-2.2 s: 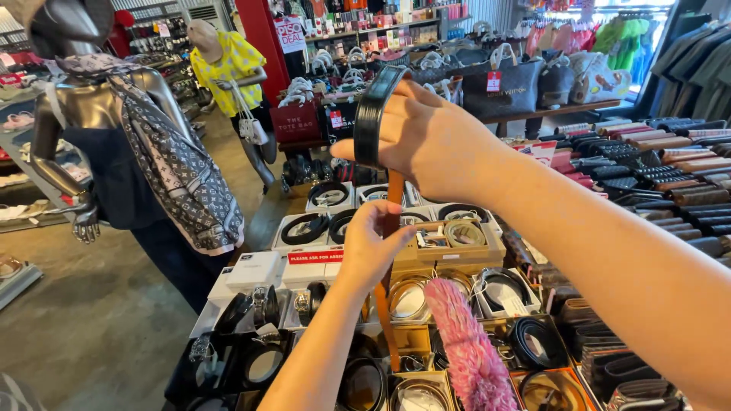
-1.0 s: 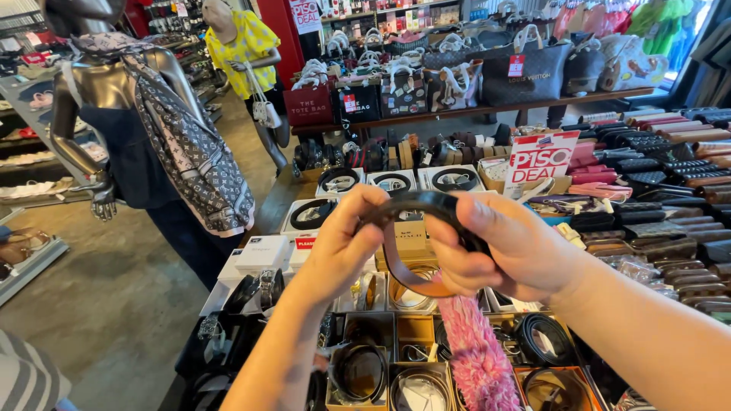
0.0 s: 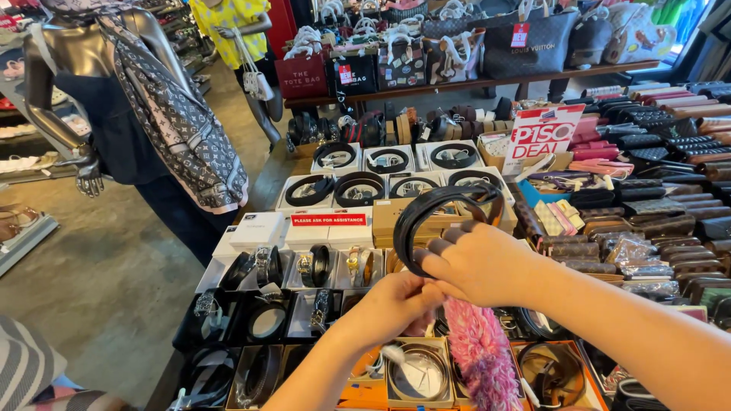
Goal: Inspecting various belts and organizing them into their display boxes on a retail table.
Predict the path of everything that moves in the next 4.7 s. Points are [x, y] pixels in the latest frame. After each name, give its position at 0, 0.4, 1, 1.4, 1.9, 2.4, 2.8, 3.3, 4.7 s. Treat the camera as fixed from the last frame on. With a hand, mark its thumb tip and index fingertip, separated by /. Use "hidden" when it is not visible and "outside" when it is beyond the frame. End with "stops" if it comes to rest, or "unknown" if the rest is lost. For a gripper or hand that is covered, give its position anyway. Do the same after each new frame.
black belt with tan lining: [443, 223] [445, 308] [425, 292] [404, 283] [398, 300] [381, 321] [380, 322] [399, 338] [411, 370]
left hand: [438, 303]/[436, 303] [403, 316]/[391, 306] [380, 262]/[404, 267] [363, 263]/[388, 266] [335, 279]/[370, 282] [326, 300]/[350, 311] [311, 293]/[338, 324] [336, 331]/[349, 362] [371, 337]/[381, 347]
right hand: [430, 283]/[436, 262] [485, 362]/[463, 328] [442, 279]/[451, 288] [430, 247]/[419, 262] [439, 262]/[433, 281] [420, 285]/[408, 306] [438, 288]/[423, 328] [456, 286]/[452, 329] [410, 374]/[409, 368]

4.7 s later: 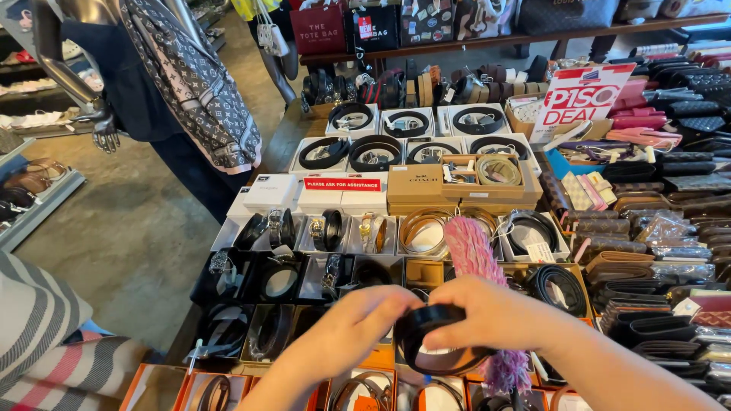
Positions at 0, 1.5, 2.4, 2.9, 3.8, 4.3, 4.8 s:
black belt with tan lining: [440, 339] [423, 321] [451, 296] [447, 267] [439, 273] [459, 241] [424, 250]
left hand: [400, 304]/[408, 314] [362, 313]/[388, 332] [412, 296]/[434, 301] [425, 267]/[456, 264] [437, 270]/[457, 271] [436, 269]/[455, 270] [432, 268]/[430, 259]
right hand: [438, 343]/[436, 336] [476, 288]/[445, 303] [499, 284]/[457, 262] [501, 244]/[470, 263] [439, 258]/[433, 224] [465, 223]/[456, 217] [432, 268]/[471, 218]

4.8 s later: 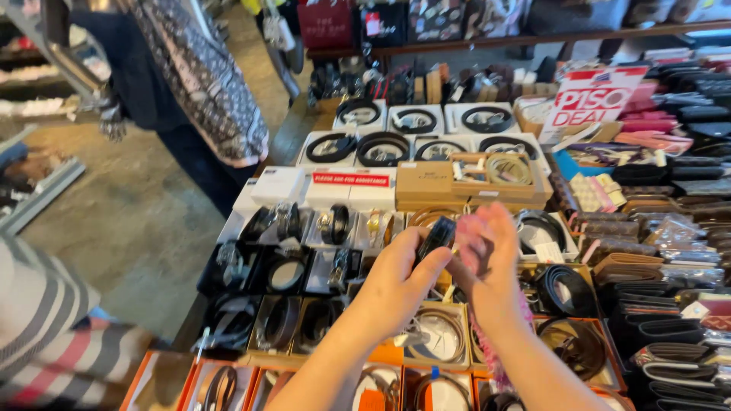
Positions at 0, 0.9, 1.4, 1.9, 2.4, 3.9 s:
black belt with tan lining: [437, 240] [155, 363] [156, 385] [182, 369] [176, 383] [188, 376]
left hand: [446, 257]/[444, 248] [148, 373]/[152, 355] [164, 383]/[158, 384] [201, 368]/[196, 359] [191, 406]/[173, 377] [190, 391]/[181, 383]
right hand: [444, 258]/[485, 210] [193, 354]/[178, 327] [186, 370]/[183, 352] [187, 368]/[177, 348] [195, 363]/[177, 355] [200, 341]/[195, 327]

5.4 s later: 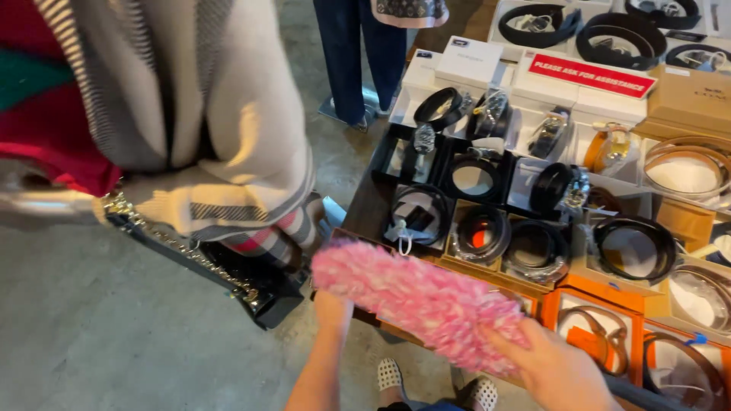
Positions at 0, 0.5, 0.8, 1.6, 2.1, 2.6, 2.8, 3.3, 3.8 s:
fluffy pink duster: [417, 303] [431, 277] [425, 294] [414, 300] [426, 290] [431, 294] [446, 276] [558, 190] [616, 185]
left hand: [350, 286]/[346, 285] [358, 286]/[351, 285] [358, 287]/[350, 286] [355, 283]/[344, 289] [356, 286]/[348, 287] [357, 289]/[349, 290] [360, 286]/[351, 282] [355, 283]/[344, 277] [361, 288]/[323, 265]
right hand: [525, 362]/[490, 324] [514, 353]/[477, 317] [518, 368]/[484, 331] [492, 370]/[487, 354] [509, 366]/[496, 342] [513, 369]/[496, 342] [517, 369]/[510, 337] [609, 276]/[616, 244] [604, 266]/[655, 246]

